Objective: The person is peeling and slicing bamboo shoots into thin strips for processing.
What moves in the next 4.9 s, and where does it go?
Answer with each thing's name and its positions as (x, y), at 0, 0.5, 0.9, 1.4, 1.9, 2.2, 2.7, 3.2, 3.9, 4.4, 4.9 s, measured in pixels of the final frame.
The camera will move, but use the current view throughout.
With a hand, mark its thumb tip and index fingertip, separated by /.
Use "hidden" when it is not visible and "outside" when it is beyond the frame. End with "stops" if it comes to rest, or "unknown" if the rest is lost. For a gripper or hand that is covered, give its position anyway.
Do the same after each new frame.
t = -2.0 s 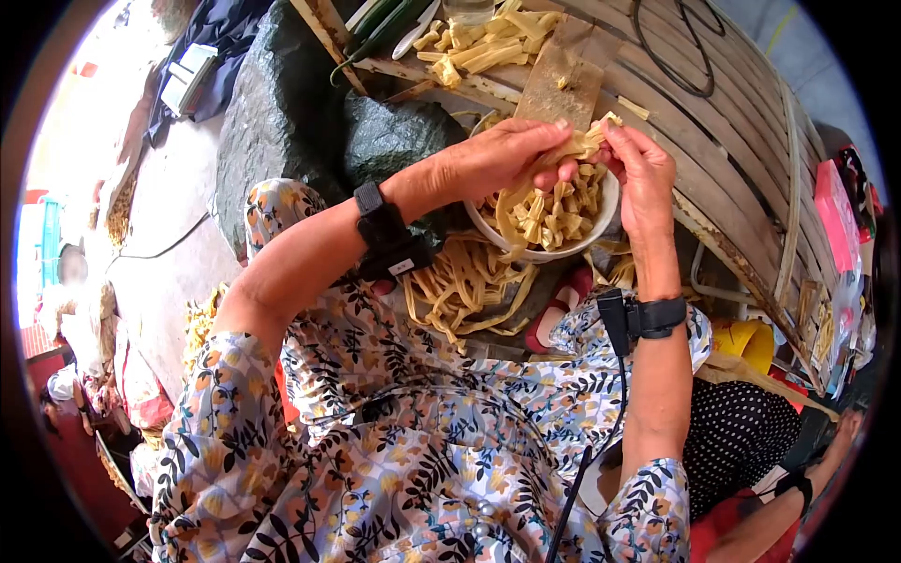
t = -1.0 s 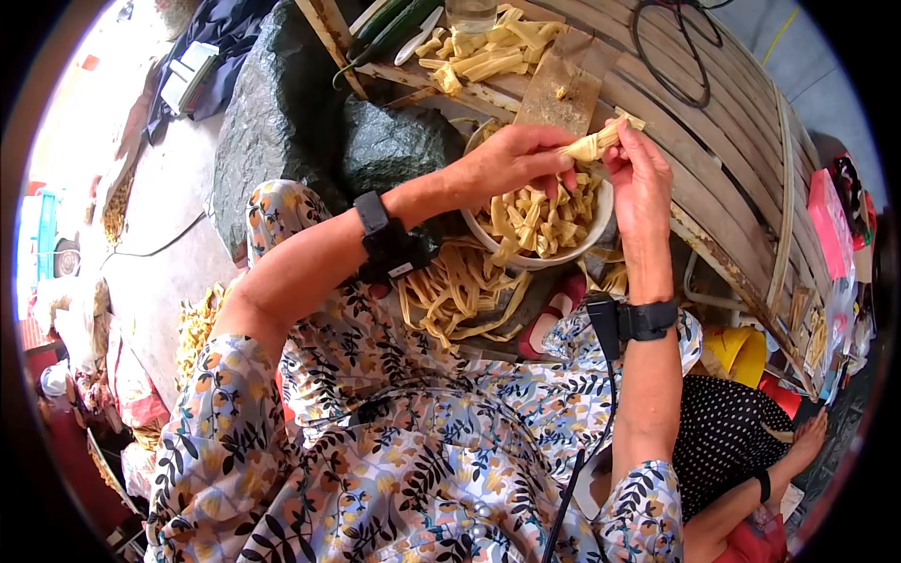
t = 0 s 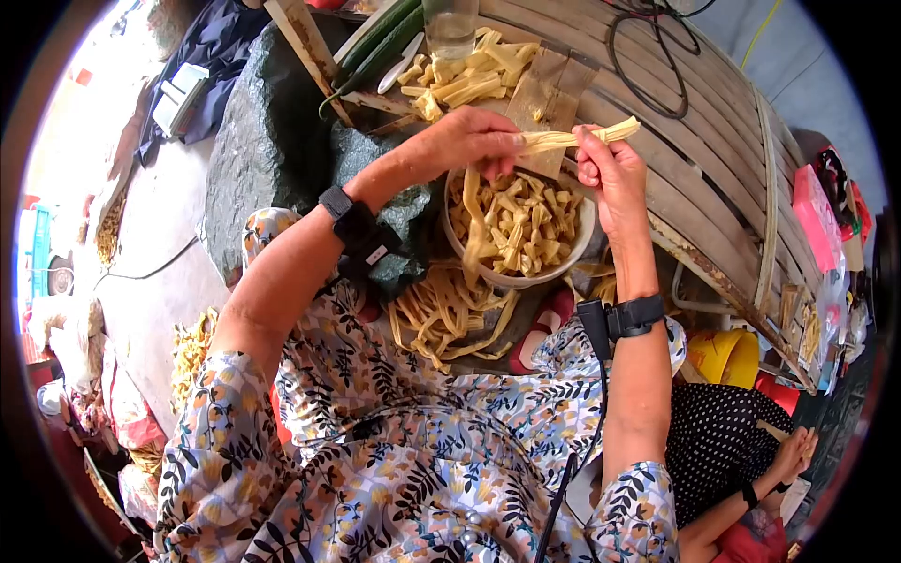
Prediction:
pale yellow strip: (535, 142) (542, 78) (532, 87) (530, 157) (535, 190) (539, 203) (529, 222) (552, 205) (542, 178) (523, 185) (549, 176)
left hand: (524, 139)/(513, 161) (531, 71)/(522, 77) (518, 80)/(511, 80) (518, 146)/(531, 158) (524, 199)/(533, 193) (529, 207)/(541, 192) (518, 203)/(515, 208) (548, 204)/(544, 229) (527, 157)/(533, 161) (524, 189)/(531, 173) (538, 184)/(539, 190)
right hand: (584, 131)/(579, 132) (596, 84)/(592, 87) (586, 97)/(583, 102) (565, 203)/(562, 207) (571, 183)/(565, 172) (556, 175)/(548, 180) (524, 247)/(501, 254) (541, 214)/(524, 194) (559, 187)/(565, 192) (533, 202)/(533, 197) (574, 163)/(567, 161)

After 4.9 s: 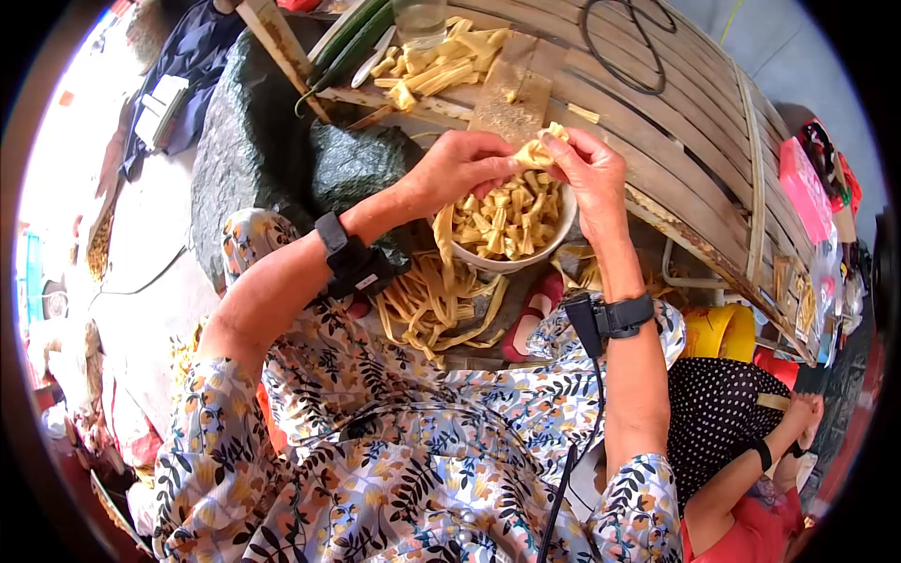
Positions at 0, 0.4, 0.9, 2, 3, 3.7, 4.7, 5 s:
pale yellow strip: (527, 156) (533, 164) (526, 162) (501, 69) (508, 133) (508, 176) (522, 163) (520, 165)
left hand: (516, 164)/(518, 171) (517, 178)/(522, 190) (528, 160)/(541, 185) (486, 71)/(485, 76) (496, 143)/(505, 144) (487, 172)/(478, 164) (510, 141)/(509, 155) (524, 174)/(508, 154)
right hand: (551, 140)/(545, 140) (582, 129)/(577, 132) (550, 132)/(539, 135) (572, 73)/(561, 74) (556, 172)/(558, 157) (534, 192)/(535, 190) (517, 169)/(523, 158) (507, 179)/(510, 170)

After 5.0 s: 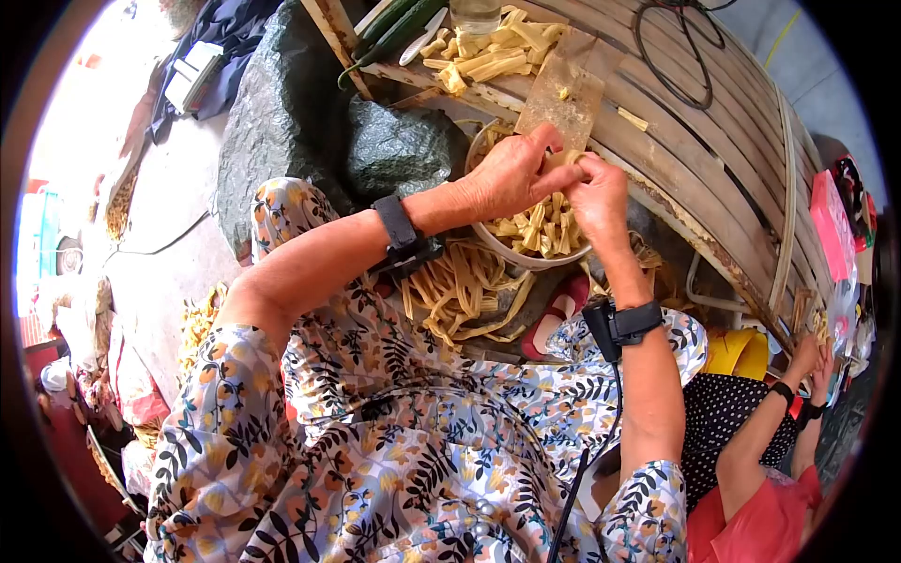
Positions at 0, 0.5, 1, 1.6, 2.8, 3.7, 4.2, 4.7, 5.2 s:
pale yellow strip: (567, 162) (567, 165) (544, 185) (546, 173) (562, 141) (569, 58) (571, 56) (521, 90) (545, 164)
knotted pale yellow piece: hidden (595, 154) (607, 147) (629, 128) (630, 108) (631, 73) (633, 72) (626, 109) hidden
left hand: (572, 172)/(557, 150) (569, 158)/(574, 180) (552, 161)/(549, 182) (559, 161)/(562, 188) (561, 146)/(567, 168) (558, 53)/(553, 57) (560, 53)/(556, 56) (544, 62)/(554, 81) (575, 154)/(581, 152)
right hand: (553, 175)/(556, 166) (627, 149)/(623, 144) (574, 160)/(569, 152) (608, 147)/(605, 147) (610, 123)/(606, 121) (616, 67)/(613, 74) (618, 67)/(614, 75) (631, 100)/(616, 117) (588, 147)/(583, 152)

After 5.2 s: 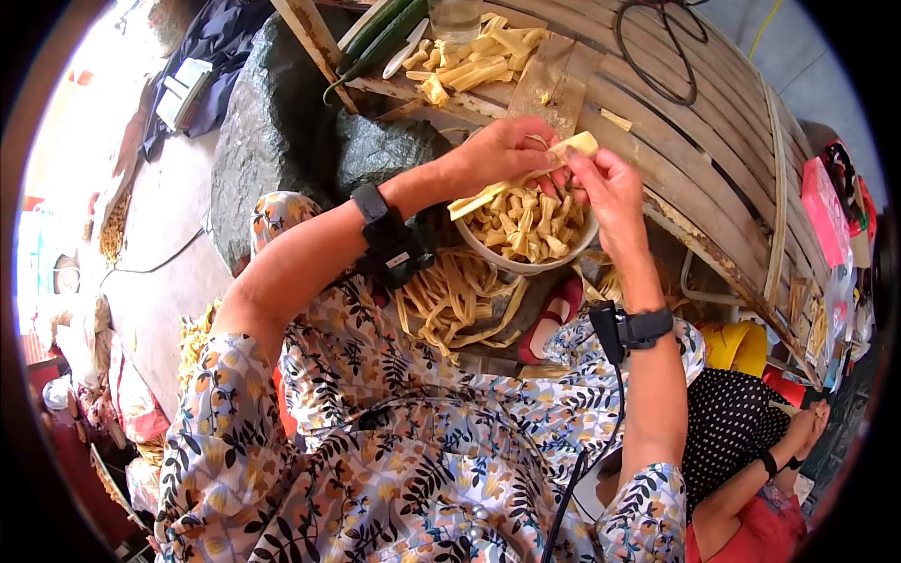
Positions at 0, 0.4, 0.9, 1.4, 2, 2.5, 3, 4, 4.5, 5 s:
pale yellow strip: (528, 172) (558, 177) (531, 214) (540, 195) (541, 191) (558, 178) (552, 179) (541, 175) (539, 188) (540, 176)
left hand: (556, 160)/(563, 157) (530, 179)/(544, 220) (540, 245)/(533, 256) (530, 192)/(541, 178) (530, 228)/(546, 235) (540, 193)/(552, 206) (513, 215)/(519, 206) (525, 175)/(531, 160) (531, 203)/(532, 181) (527, 151)/(511, 179)
right hand: (570, 152)/(566, 157) (561, 181)/(558, 174) (534, 197)/(534, 205) (554, 177)/(550, 188) (544, 220)/(530, 170) (563, 167)/(553, 170) (550, 180)/(546, 197) (552, 180)/(541, 172) (549, 178)/(538, 180) (566, 178)/(553, 170)

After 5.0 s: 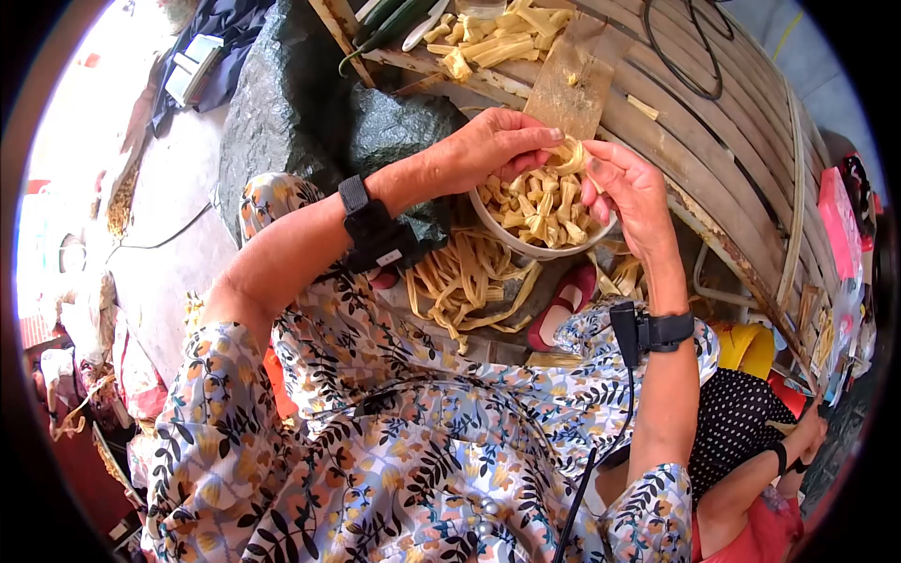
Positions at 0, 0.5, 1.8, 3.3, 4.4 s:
pale yellow strip: (567, 156) (556, 125) (540, 134) (570, 38) (553, 78)
left hand: (555, 129)/(537, 157) (553, 128)/(562, 134) (549, 138)/(556, 154) (570, 37)/(570, 41) (550, 71)/(566, 90)
right hand: (594, 160)/(580, 151) (595, 163)/(582, 160) (569, 174)/(560, 172) (621, 59)/(616, 54) (660, 80)/(663, 68)

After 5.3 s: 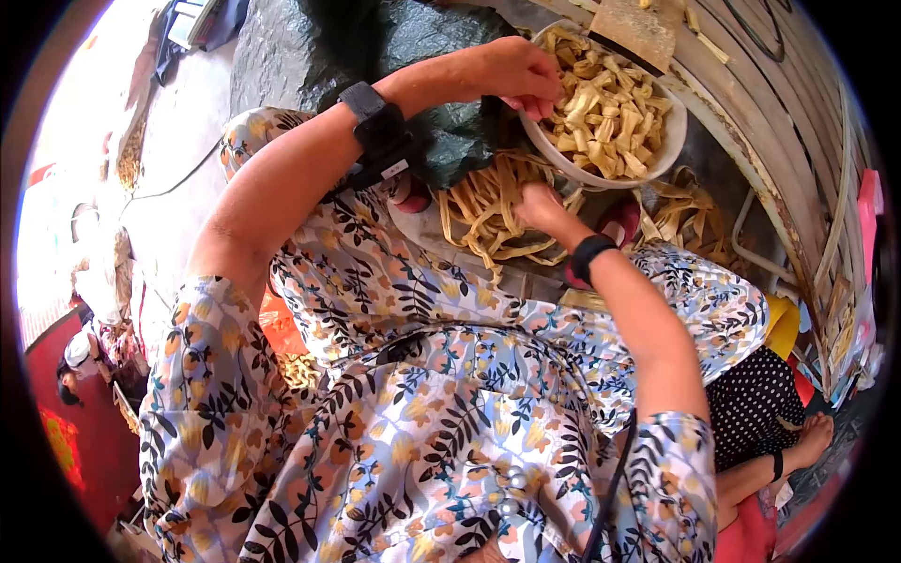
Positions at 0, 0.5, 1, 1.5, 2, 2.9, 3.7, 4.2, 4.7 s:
long pale yellow strip: hidden hidden (582, 129) (717, 172) (712, 135) (636, 105) (643, 58) (653, 106) (643, 151)
left hand: (563, 94)/(556, 102) (562, 95)/(557, 101) (631, 120)/(619, 142) (625, 73)/(594, 112) (534, 26)/(530, 46) (618, 125)/(628, 81) (621, 51)/(618, 50) (618, 88)/(617, 79) (628, 109)/(609, 119)
right hand: (513, 214)/(516, 199) (490, 170)/(497, 170) (635, 117)/(625, 122) (781, 300)/(785, 289) (859, 350)/(870, 317) (676, 136)/(679, 126) (673, 81)/(671, 63) (692, 111)/(690, 111) (633, 192)/(622, 189)

